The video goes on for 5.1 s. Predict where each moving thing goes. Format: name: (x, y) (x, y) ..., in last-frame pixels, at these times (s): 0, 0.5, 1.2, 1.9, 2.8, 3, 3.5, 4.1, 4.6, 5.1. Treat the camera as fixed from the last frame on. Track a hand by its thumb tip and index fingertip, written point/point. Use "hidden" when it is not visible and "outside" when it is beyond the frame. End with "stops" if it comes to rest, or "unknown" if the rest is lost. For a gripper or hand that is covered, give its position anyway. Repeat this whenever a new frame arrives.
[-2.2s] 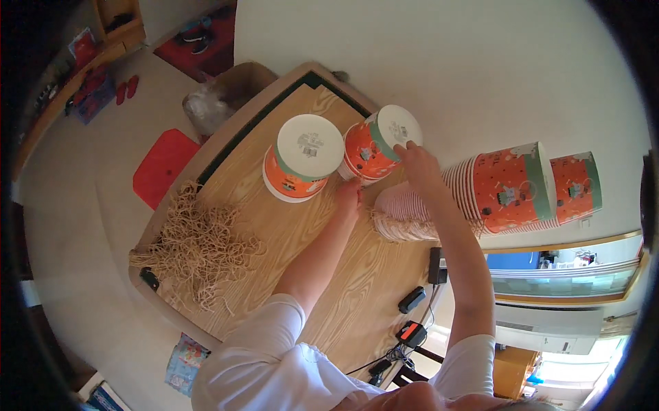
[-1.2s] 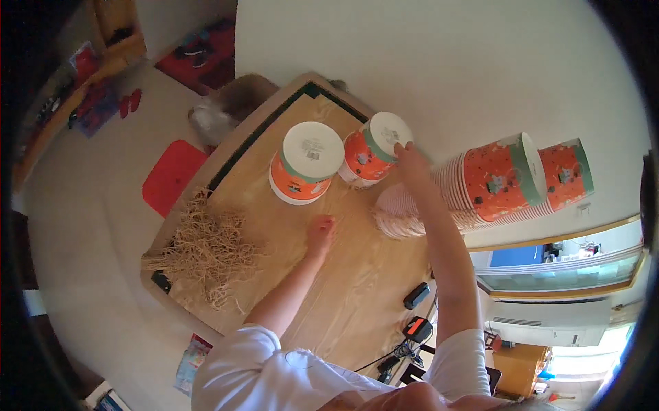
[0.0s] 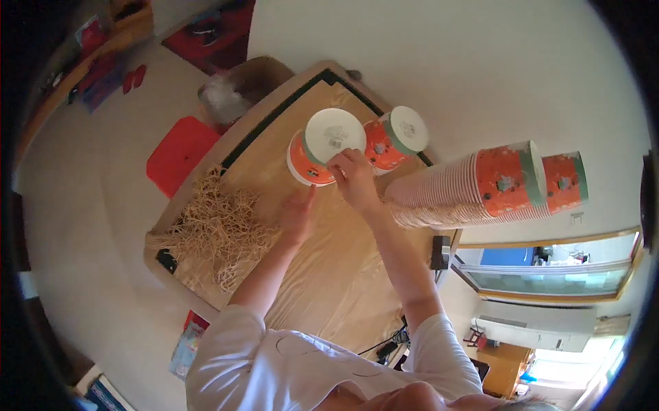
orange and green paper bucket: (327, 145) (333, 151) (342, 325) (320, 331) (327, 341) stops
piece of tan twine: hidden hidden hidden hidden (246, 272) (274, 305) (312, 342) (327, 346) (334, 347) (347, 337)
left hand: (306, 206)/(314, 186) (296, 216)/(305, 196) (317, 300)/(322, 281) (264, 266)/(260, 263) (231, 237)/(232, 233) (308, 328)/(307, 324) (294, 340)/(293, 336) (321, 349)/(324, 337) (327, 346)/(326, 341) (335, 341)/(334, 338)
right hand: (334, 168)/(334, 165) (347, 161)/(347, 155) (388, 313)/(384, 311) (351, 318)/(356, 311) (387, 342)/(389, 338) (363, 353)/(371, 348) (324, 346)/(323, 341) (335, 353)/(335, 348) (341, 353)/(344, 349) (355, 339)/(353, 338)

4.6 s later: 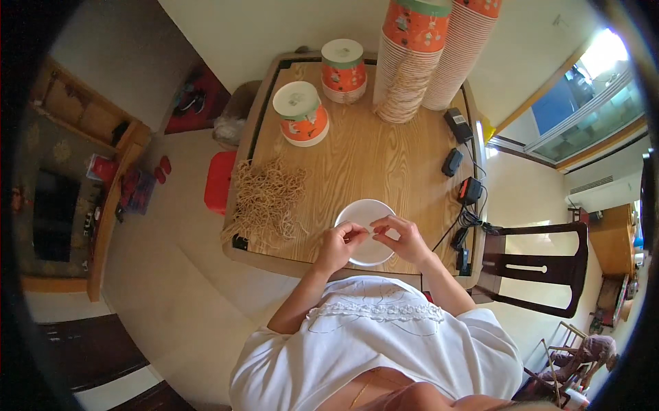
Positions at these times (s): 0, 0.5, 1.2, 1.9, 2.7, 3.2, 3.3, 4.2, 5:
piece of tan twine: (371, 233) (390, 226) (397, 241) (397, 242) (398, 238) (394, 233) (396, 233) (398, 238) (402, 232)
left hand: (365, 235)/(364, 232) (381, 235)/(379, 233) (391, 242)/(389, 240) (392, 240)/(389, 239) (389, 240)/(388, 239) (391, 236)/(392, 236) (391, 234)/(392, 234) (391, 241)/(390, 241) (391, 230)/(399, 219)
right hand: (378, 235)/(378, 230) (398, 225)/(398, 225) (403, 246)/(402, 241) (401, 247)/(401, 242) (408, 241)/(408, 236) (399, 238)/(399, 234) (401, 237)/(399, 235) (407, 241)/(407, 239) (404, 241)/(405, 239)

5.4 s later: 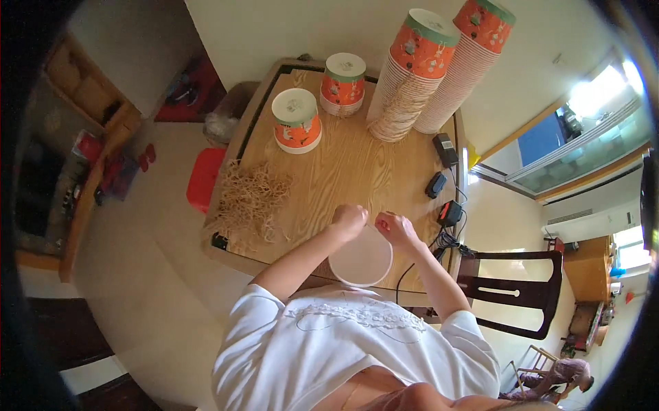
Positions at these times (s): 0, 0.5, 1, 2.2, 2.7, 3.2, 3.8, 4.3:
orange and green paper bucket: (359, 254) (370, 256) stops
right hand: (380, 225)/(380, 224) (372, 215)/(372, 215) (366, 207)/(363, 199) (370, 227)/(363, 222) (368, 221)/(362, 215) (368, 219)/(365, 216) (370, 222)/(365, 217) (376, 216)/(375, 215)

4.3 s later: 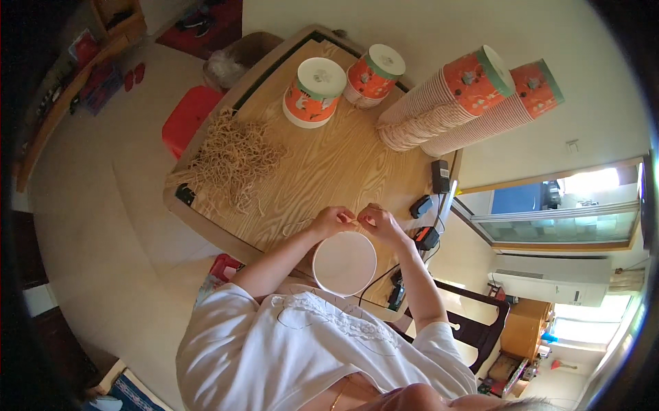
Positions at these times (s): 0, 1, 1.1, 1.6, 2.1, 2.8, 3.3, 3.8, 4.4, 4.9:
piece of tan twine: (355, 221) (354, 221) (352, 218) (342, 223) (343, 227) (339, 224) (337, 226) (337, 225) (338, 228) (332, 224)
left hand: (353, 224)/(349, 223) (353, 222)/(348, 223) (351, 223)/(348, 221) (333, 229)/(335, 227) (338, 232)/(337, 229) (332, 221)/(334, 224) (334, 222)/(336, 222) (331, 222)/(332, 220) (333, 227)/(337, 222) (330, 216)/(332, 214)
right hand: (362, 221)/(362, 219) (357, 216)/(359, 221) (356, 215)/(359, 220) (349, 219)/(352, 221) (345, 225)/(347, 225) (344, 232)/(345, 224) (343, 226)/(341, 224) (338, 225)/(345, 221) (340, 230)/(346, 225) (337, 225)/(340, 224)

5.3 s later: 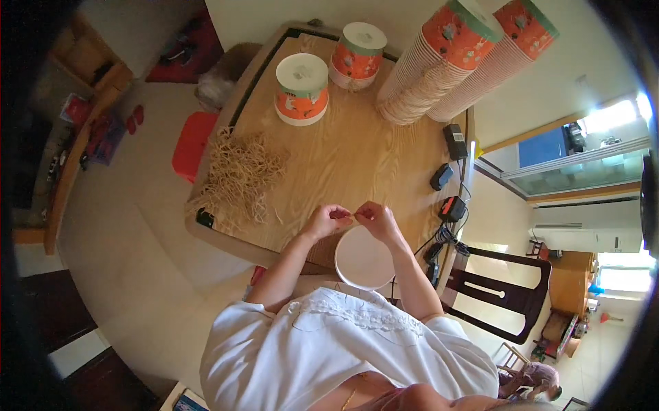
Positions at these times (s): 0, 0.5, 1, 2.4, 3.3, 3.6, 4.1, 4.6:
left hand: (350, 222)/(347, 212) (348, 214)/(348, 212) (346, 211)/(346, 211) (347, 204)/(345, 203) (349, 196)/(347, 197) (358, 218)/(362, 210) (361, 216)/(363, 219) (360, 211)/(363, 198)

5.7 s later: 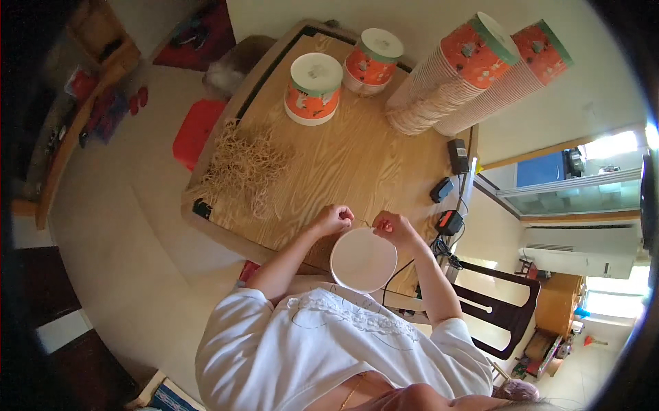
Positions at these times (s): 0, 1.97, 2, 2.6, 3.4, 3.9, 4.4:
orange and green paper bucket: (364, 259) (366, 243) (368, 238) (370, 219) (370, 226) stops
piece of tan twine: (362, 222) (357, 212) (357, 204) (353, 223) (376, 219) (326, 249) (362, 237)
left hand: (350, 223)/(352, 219) (340, 217)/(344, 213) (335, 210)/(340, 207) (299, 200)/(316, 169) (368, 223)/(368, 224) (289, 263)/(289, 261) (374, 247)/(385, 215)
right hand: (375, 233)/(377, 228) (391, 229)/(389, 221) (399, 222)/(397, 213) (368, 262)/(366, 251) (387, 223)/(387, 220) (375, 241)/(373, 239) (376, 239)/(376, 236)

